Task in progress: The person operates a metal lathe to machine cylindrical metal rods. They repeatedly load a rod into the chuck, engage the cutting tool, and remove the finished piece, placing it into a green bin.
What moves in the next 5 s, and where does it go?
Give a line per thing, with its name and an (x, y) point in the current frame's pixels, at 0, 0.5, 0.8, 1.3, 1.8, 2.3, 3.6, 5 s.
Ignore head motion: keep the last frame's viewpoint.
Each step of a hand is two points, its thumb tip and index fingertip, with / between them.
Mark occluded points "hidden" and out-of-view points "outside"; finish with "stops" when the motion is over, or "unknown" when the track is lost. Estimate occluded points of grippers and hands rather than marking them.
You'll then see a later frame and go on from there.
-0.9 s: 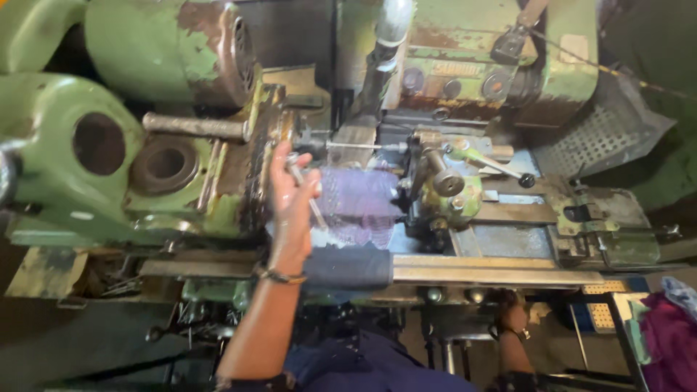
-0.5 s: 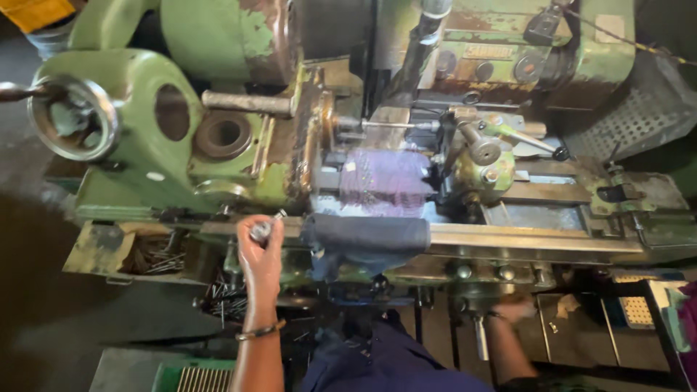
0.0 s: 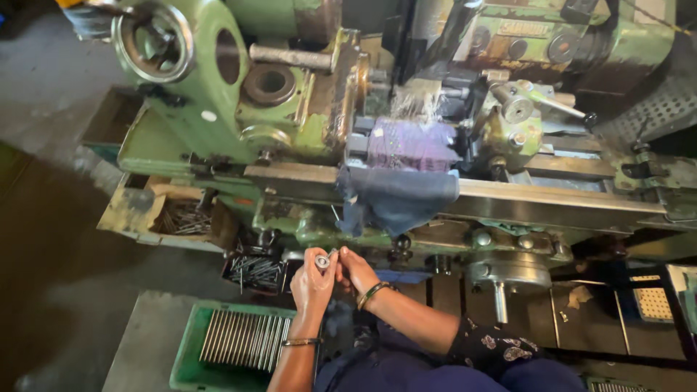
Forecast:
cylindrical steel rod: (321, 262) (315, 308) (298, 302) (314, 299) (282, 339) (287, 348) hidden hidden
small metal ring clamp with screw (lathe dog): (323, 260) (318, 302) (302, 298) (321, 289) (358, 276) (371, 273) (337, 298) (338, 314)
left hand: (336, 255)/(322, 257) (331, 290)/(313, 301) (315, 282)/(305, 294) (326, 296)/(322, 290) (279, 336)/(278, 323) (224, 390)/(215, 383) (290, 299)/(316, 304) (311, 301)/(343, 309)
right hand: (345, 243)/(337, 260) (334, 285)/(334, 300) (320, 280)/(317, 288) (336, 278)/(334, 285) (375, 271)/(370, 278) (388, 269)/(382, 276) (356, 296)/(350, 295) (358, 319)/(353, 314)

